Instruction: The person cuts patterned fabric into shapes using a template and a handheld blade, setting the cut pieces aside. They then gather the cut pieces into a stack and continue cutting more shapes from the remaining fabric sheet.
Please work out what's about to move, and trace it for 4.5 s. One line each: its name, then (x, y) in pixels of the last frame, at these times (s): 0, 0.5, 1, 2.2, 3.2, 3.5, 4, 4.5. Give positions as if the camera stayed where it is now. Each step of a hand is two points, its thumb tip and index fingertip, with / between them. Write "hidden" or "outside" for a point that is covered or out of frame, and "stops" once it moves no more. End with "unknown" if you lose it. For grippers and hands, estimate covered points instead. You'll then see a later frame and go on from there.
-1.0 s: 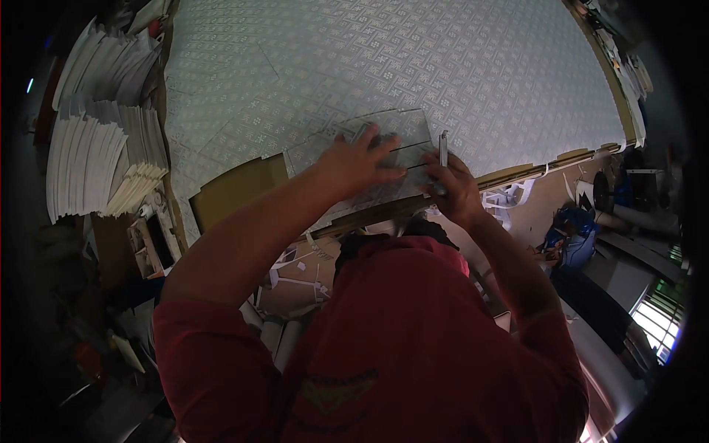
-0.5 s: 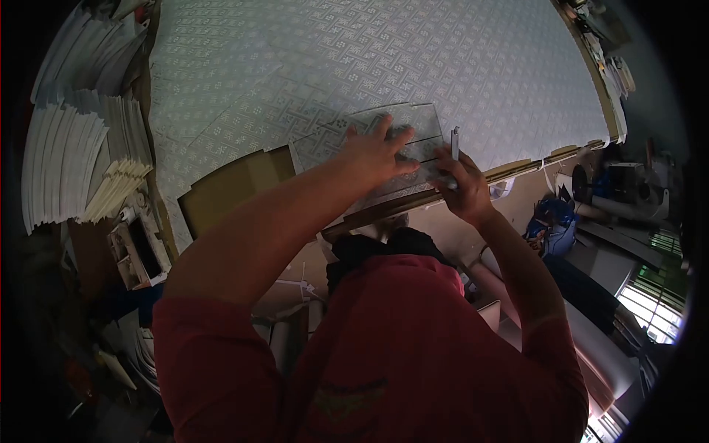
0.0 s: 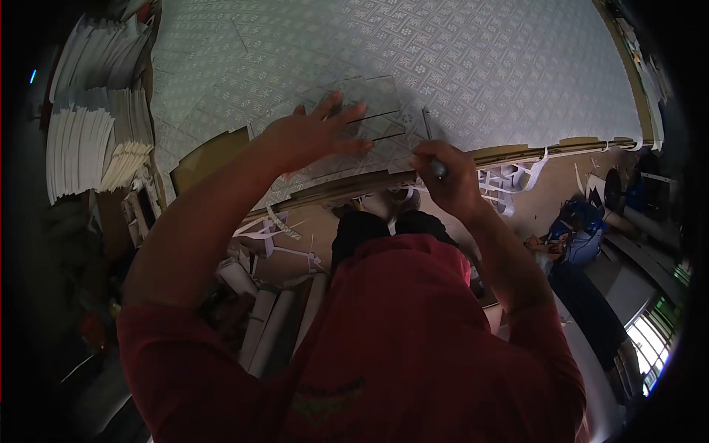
metal cutting blade with rounded handle: (433, 150) (442, 161) (430, 149) (428, 147) (393, 164) (406, 171) (428, 184) (427, 174)
left hand: (309, 148)/(365, 146) (292, 151)/(364, 141) (292, 154)/(364, 143) (302, 150)/(365, 145) (325, 145)/(364, 145) (317, 147)/(365, 146) (284, 164)/(365, 148) (281, 163)/(363, 144)
right hand: (411, 165)/(415, 149) (437, 168)/(431, 159) (424, 158)/(421, 150) (423, 157)/(420, 151) (383, 174)/(382, 167) (278, 202)/(275, 199) (420, 182)/(425, 173) (418, 170)/(427, 166)

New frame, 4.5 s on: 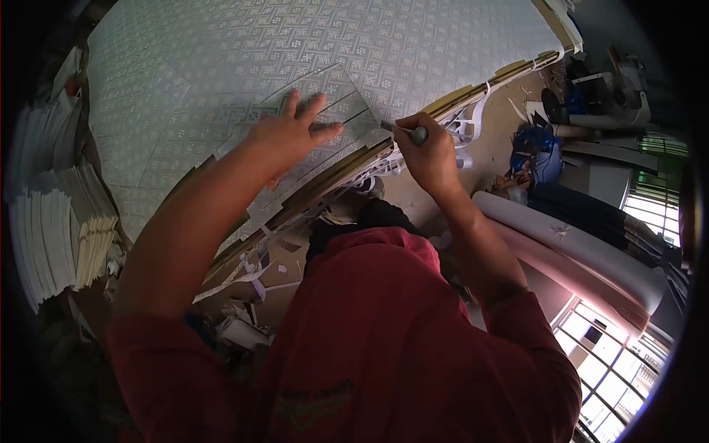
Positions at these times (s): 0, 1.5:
metal cutting blade with rounded handle: (405, 131) (368, 61)
left hand: (262, 175)/(334, 130) (297, 148)/(337, 127)
right hand: (396, 130)/(402, 125) (359, 67)/(360, 62)

